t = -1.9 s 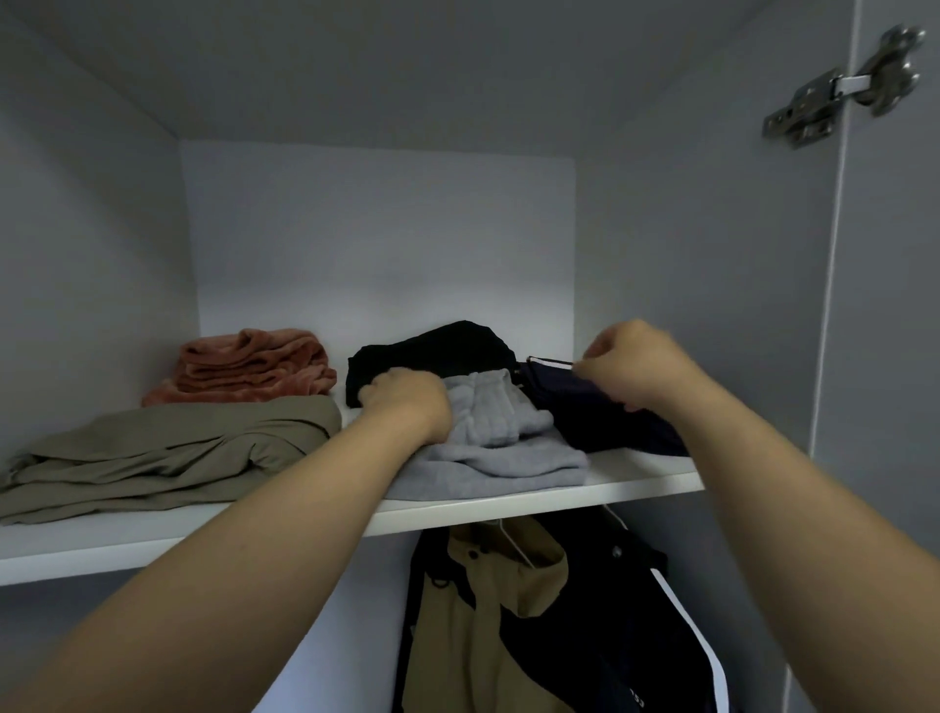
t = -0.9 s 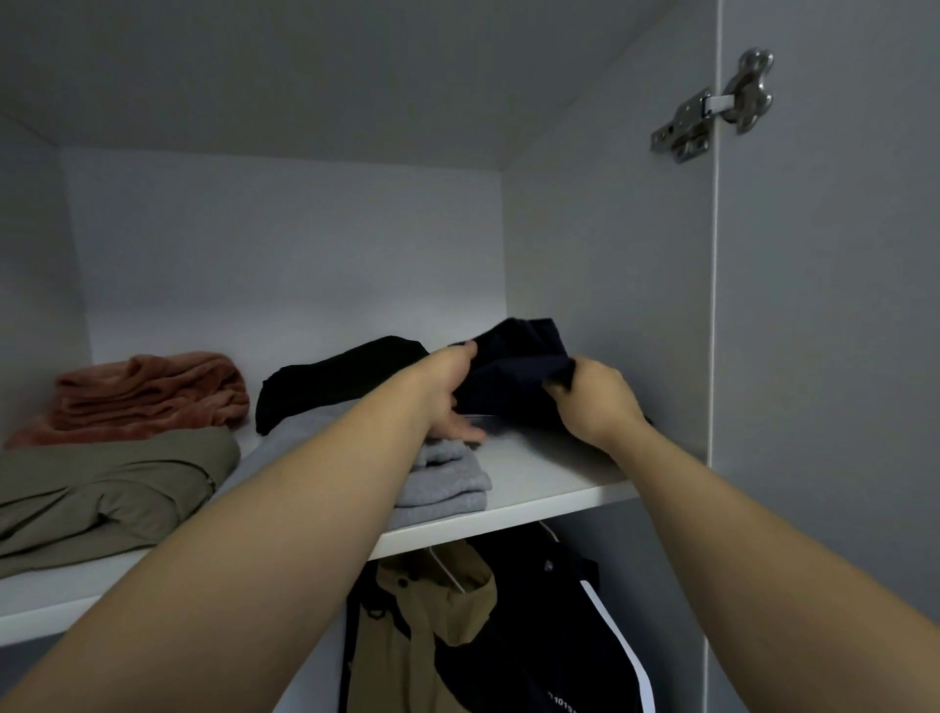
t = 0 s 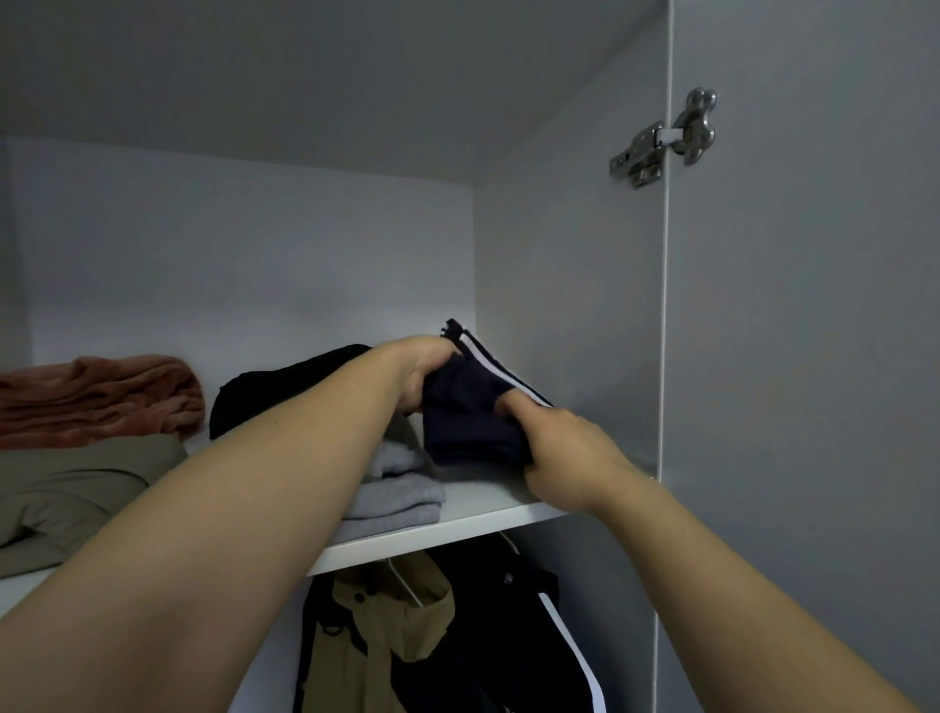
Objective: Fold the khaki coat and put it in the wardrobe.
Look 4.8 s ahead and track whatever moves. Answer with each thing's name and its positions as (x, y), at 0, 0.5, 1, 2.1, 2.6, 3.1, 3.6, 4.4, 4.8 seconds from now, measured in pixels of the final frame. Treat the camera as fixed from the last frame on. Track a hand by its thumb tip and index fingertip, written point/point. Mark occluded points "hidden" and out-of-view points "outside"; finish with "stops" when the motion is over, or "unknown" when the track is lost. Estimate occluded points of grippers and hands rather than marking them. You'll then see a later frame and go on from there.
folded gray garment: (391, 485) (391, 485) (236, 542) (530, 434) stops
folded navy pants with white stripes: (477, 404) (325, 347) (307, 438) (504, 396) stops
folded black garment: (282, 387) (282, 387) (282, 387) (282, 387) (304, 389) (304, 384) (187, 268) (126, 369) (132, 368)
left hand: (468, 376)/(475, 387) (286, 310)/(298, 318) (231, 416)/(211, 440) (308, 365)/(294, 379) (248, 380)/(241, 387) (261, 391)/(257, 402) (112, 263)/(97, 277) (22, 363)/(14, 364) (88, 325)/(70, 339)
right hand: (533, 459)/(501, 417) (394, 377)/(368, 346) (224, 507)/(307, 488) (433, 359)/(443, 359) (316, 378)/(328, 398) (309, 371)/(324, 387) (216, 253)/(225, 282) (172, 364)/(186, 394) (188, 341)/(220, 313)

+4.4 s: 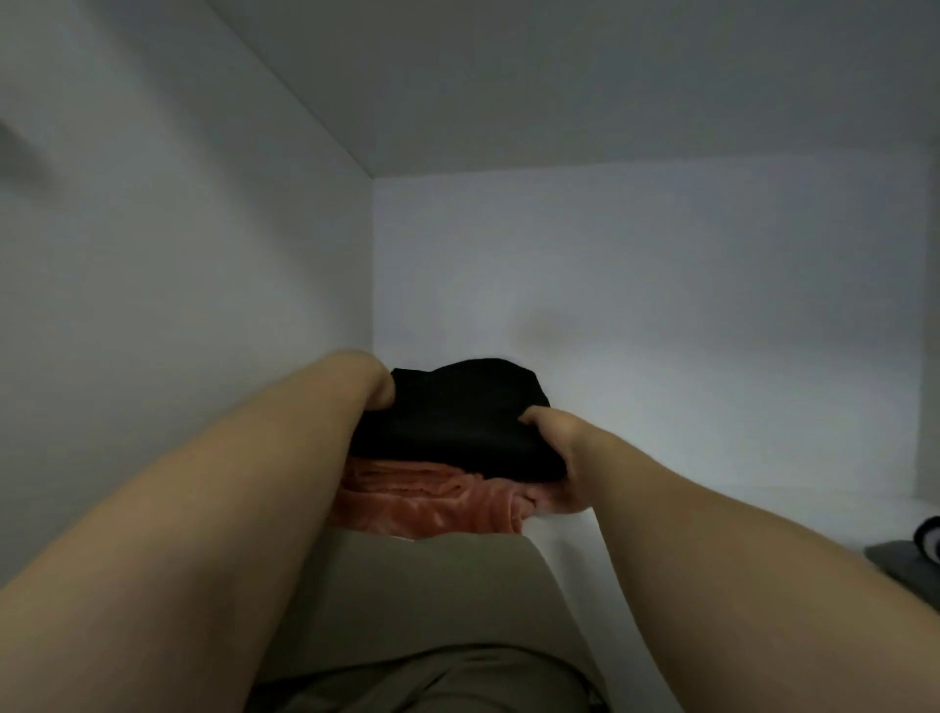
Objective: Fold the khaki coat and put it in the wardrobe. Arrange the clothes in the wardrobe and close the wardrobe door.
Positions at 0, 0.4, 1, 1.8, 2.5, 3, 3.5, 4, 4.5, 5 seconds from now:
left hand: (376, 407)/(367, 406) (430, 368)/(408, 381) (418, 375)/(408, 374) outside unknown
right hand: (511, 423)/(519, 460) (526, 393)/(555, 357) (535, 414)/(539, 420) outside unknown

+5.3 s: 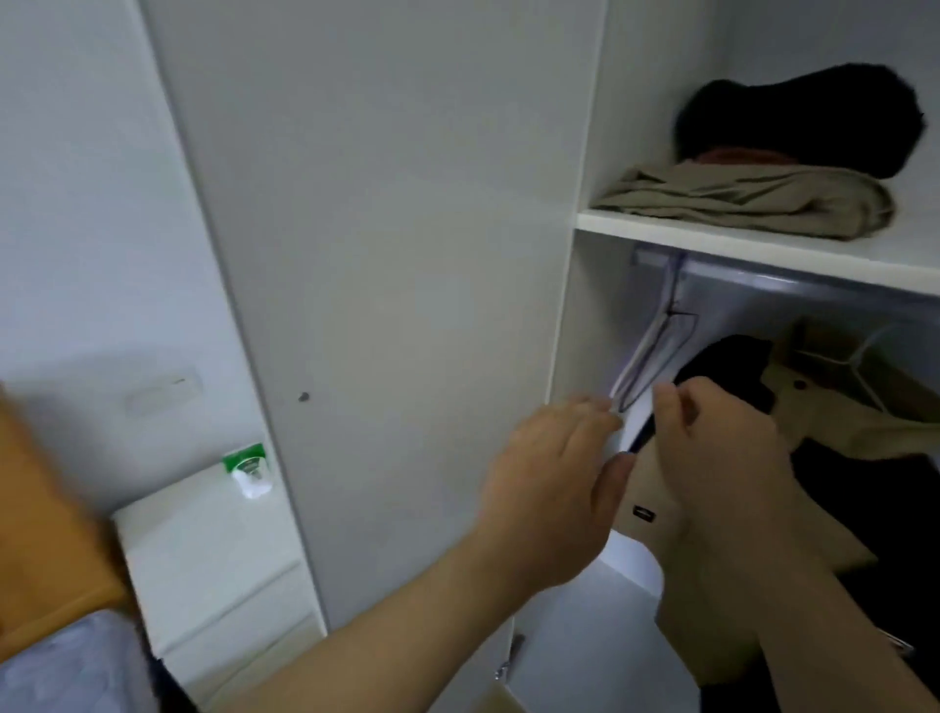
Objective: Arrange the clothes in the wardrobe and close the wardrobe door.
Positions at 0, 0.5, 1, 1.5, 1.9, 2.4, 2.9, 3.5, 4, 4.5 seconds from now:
white wardrobe door with black knob: (397, 323) (397, 323) (432, 334) (604, 354) (719, 346) (681, 313) outside stops
left hand: (620, 450)/(610, 423) (360, 380)/(309, 321) (365, 418)/(340, 378) (691, 515)/(713, 451) (880, 500)/outside (879, 462)/outside outside unknown
right hand: (662, 385)/(669, 425) (508, 353)/(512, 402) (609, 386)/(599, 438) (929, 480)/(895, 531) outside outside unknown

